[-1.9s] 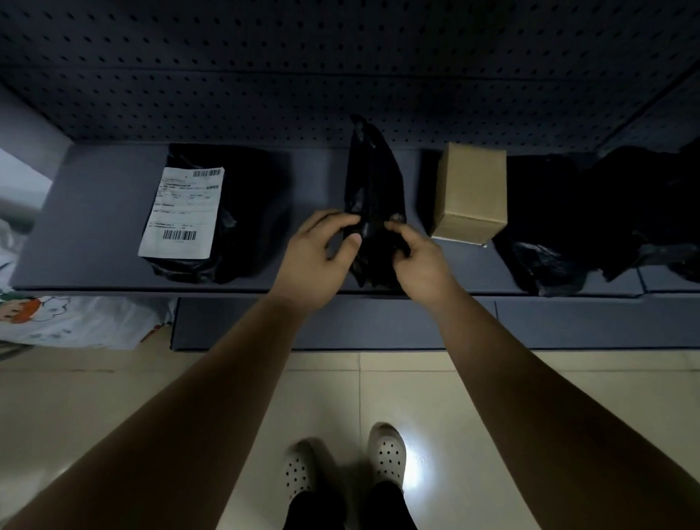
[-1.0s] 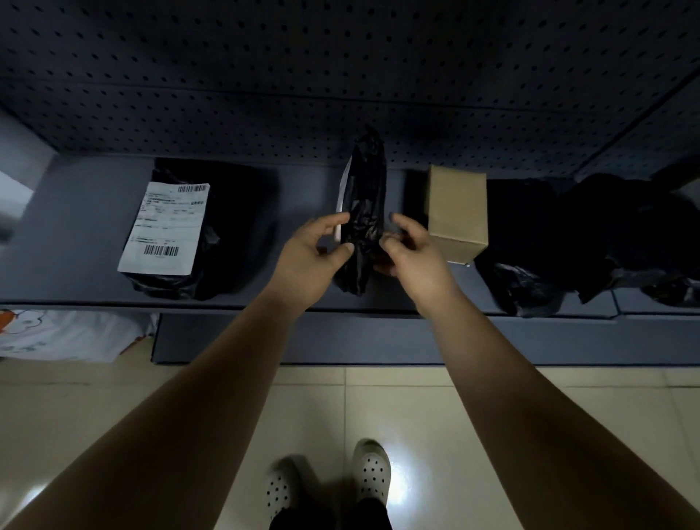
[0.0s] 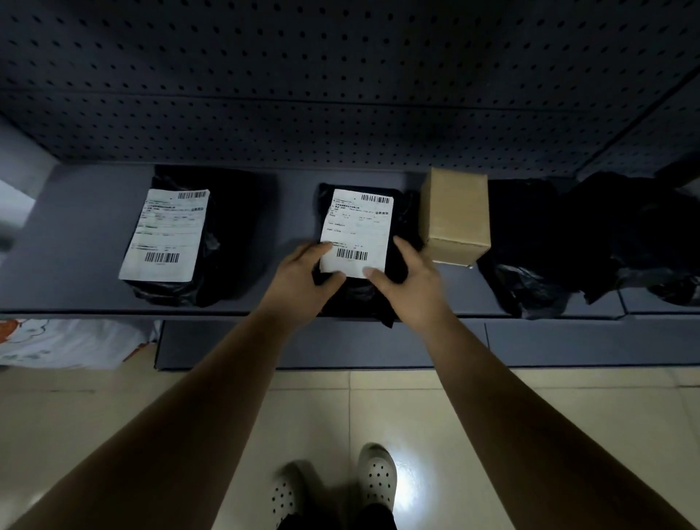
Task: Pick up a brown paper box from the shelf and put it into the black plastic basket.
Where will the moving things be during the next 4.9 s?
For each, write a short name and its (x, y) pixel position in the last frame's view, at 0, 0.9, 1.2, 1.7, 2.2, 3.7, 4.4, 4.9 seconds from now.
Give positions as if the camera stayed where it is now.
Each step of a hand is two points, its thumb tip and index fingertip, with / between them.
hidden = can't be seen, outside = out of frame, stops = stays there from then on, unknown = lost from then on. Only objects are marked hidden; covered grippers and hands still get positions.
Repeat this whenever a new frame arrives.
black package with white label: (362, 249) (350, 244) (341, 247) (334, 235) stops
small brown paper box with label: (455, 216) (455, 216) (455, 216) (455, 216) (452, 214) (456, 228) (439, 224) (438, 229)
left hand: (337, 273)/(326, 244) (328, 281)/(315, 236) (317, 278)/(307, 236) (312, 248)/(297, 214) (415, 250)/(398, 216) (441, 264)/(425, 224) (429, 257)/(425, 228) (438, 252)/(429, 234)
right hand: (369, 270)/(394, 237) (369, 285)/(384, 231) (356, 278)/(368, 245) (370, 258)/(385, 227) (458, 257)/(465, 224) (497, 238)/(492, 231) (467, 262)/(472, 237) (495, 248)/(499, 230)

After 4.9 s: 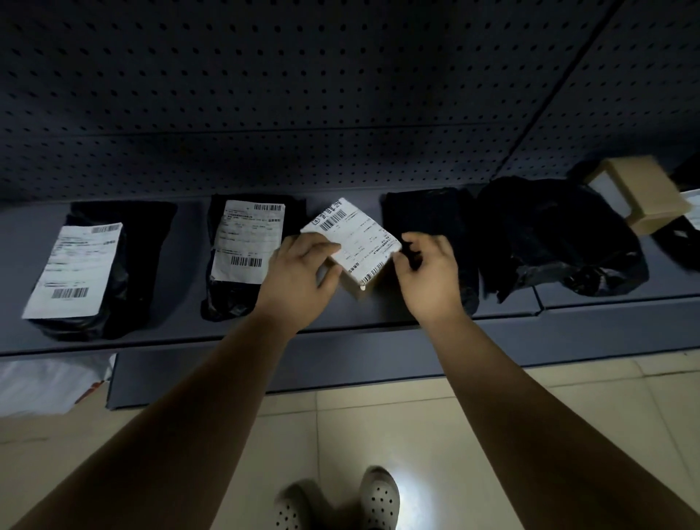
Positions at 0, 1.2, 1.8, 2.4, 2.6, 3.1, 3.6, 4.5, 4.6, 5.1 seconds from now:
small brown paper box with label: (351, 243) (350, 251) (353, 247) (353, 212) (352, 227) (420, 300) hidden hidden hidden hidden
left hand: (336, 264)/(334, 248) (329, 271)/(320, 253) (334, 292)/(329, 252) (327, 301)/(315, 242) (323, 316)/(313, 254) (263, 422)/(259, 315) unknown
right hand: (399, 256)/(403, 239) (375, 264)/(381, 259) (373, 274)/(368, 264) (387, 263)/(384, 242) (384, 278)/(379, 273) (448, 418)/(427, 379) unknown

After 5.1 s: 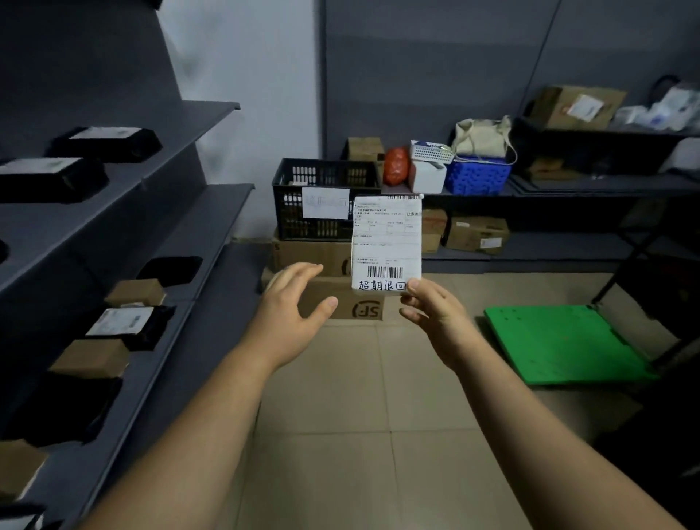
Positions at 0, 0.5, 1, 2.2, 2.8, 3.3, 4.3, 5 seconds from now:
small brown paper box with label: (386, 244) (383, 179) (346, 144) (336, 135) (339, 156) (339, 171) (337, 183) (334, 163)
left hand: (333, 296)/(323, 264) (353, 207)/(342, 193) (319, 167)/(313, 160) (321, 145)/(318, 138) (331, 160)/(328, 155) (335, 177)/(331, 173) (331, 191)/(329, 187) (323, 159)/(321, 156)
right hand: (409, 285)/(395, 282) (398, 204)/(391, 209) (356, 164)/(355, 168) (344, 147)/(342, 150) (346, 163)/(344, 169) (344, 180)/(343, 187) (342, 191)/(346, 191) (335, 161)/(336, 159)

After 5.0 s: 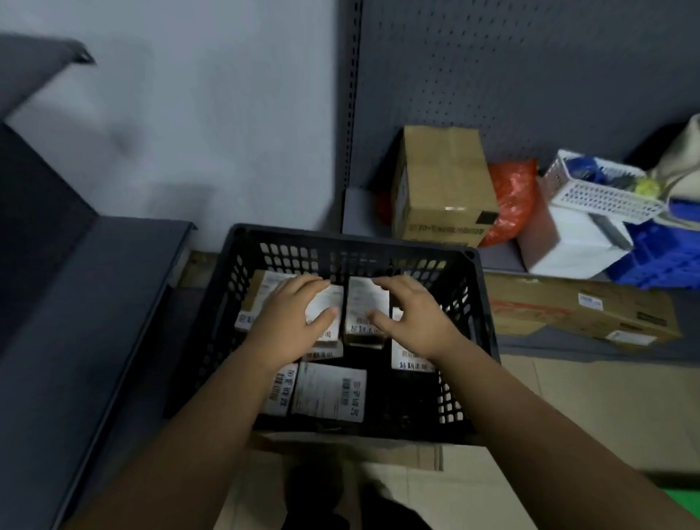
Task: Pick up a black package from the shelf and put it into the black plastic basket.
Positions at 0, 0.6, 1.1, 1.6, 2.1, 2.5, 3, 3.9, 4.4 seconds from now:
left hand: (333, 306)/(327, 279) outside unknown
right hand: (369, 313)/(375, 283) outside/(167, 418) unknown

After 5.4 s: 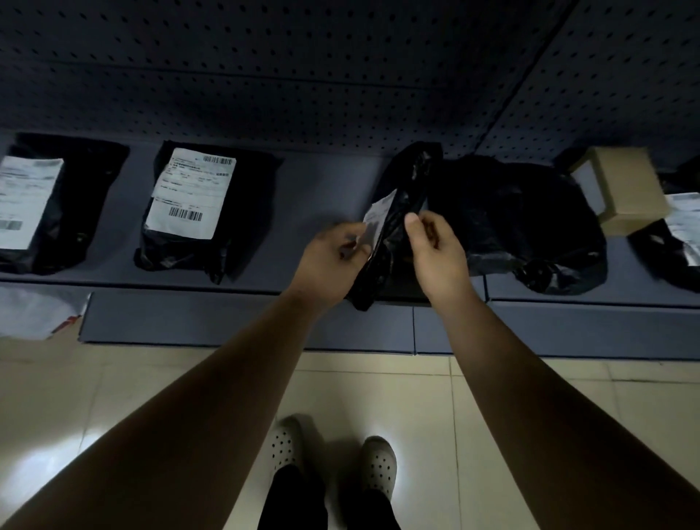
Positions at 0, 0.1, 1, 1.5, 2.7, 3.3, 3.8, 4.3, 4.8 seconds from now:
black package with crumpled label: (395, 222) (395, 223) (374, 231) (365, 225) (362, 212) stops
black package with handwritten label: (479, 213) (479, 213) (479, 213) (479, 213) (475, 215) (453, 209) (447, 210) (459, 218) (468, 217)
left hand: (362, 245)/(372, 230) (367, 248)/(371, 234) (335, 257)/(333, 230) (323, 271)/(326, 235) (466, 257)/(461, 224) (469, 257)/(467, 229) (437, 249)/(426, 215) (439, 240)/(437, 215) (454, 254)/(458, 233)
right hand: (408, 218)/(406, 219) (392, 225)/(405, 210) (400, 259)/(409, 218) (402, 267)/(403, 222) (499, 270)/(501, 240) (499, 261)/(482, 243) (483, 234)/(477, 248) (519, 247)/(515, 237) (495, 255)/(496, 227)

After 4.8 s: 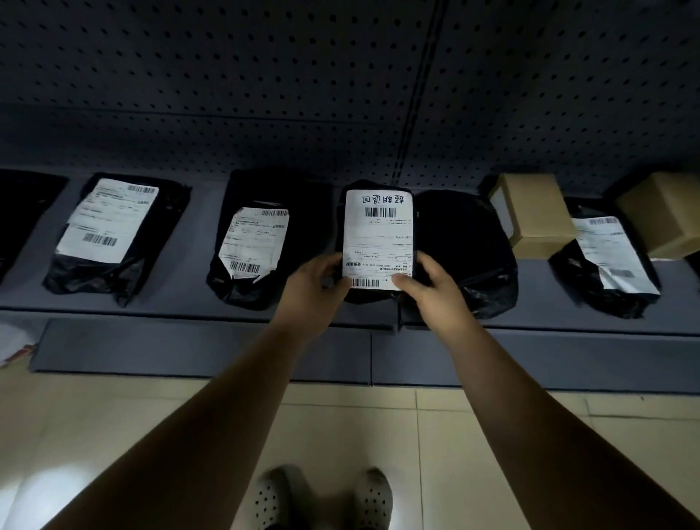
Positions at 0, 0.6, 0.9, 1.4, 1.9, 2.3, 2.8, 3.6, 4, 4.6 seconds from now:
black package with handwritten label: (377, 240) (368, 242) (368, 246) (360, 244) (358, 247) (359, 244) (379, 238) (441, 489) hidden hidden
left hand: (348, 276)/(353, 255) (346, 257)/(353, 241) (341, 250)/(342, 215) (335, 261)/(326, 230) (335, 269)/(327, 256) (327, 278)/(325, 263) (309, 296)/(300, 256) unknown
right hand: (394, 277)/(397, 250) (381, 277)/(402, 228) (397, 265)/(418, 260) (382, 266)/(390, 263) (378, 259)/(382, 260) (380, 274)/(388, 256) (418, 300)/(397, 278) unknown

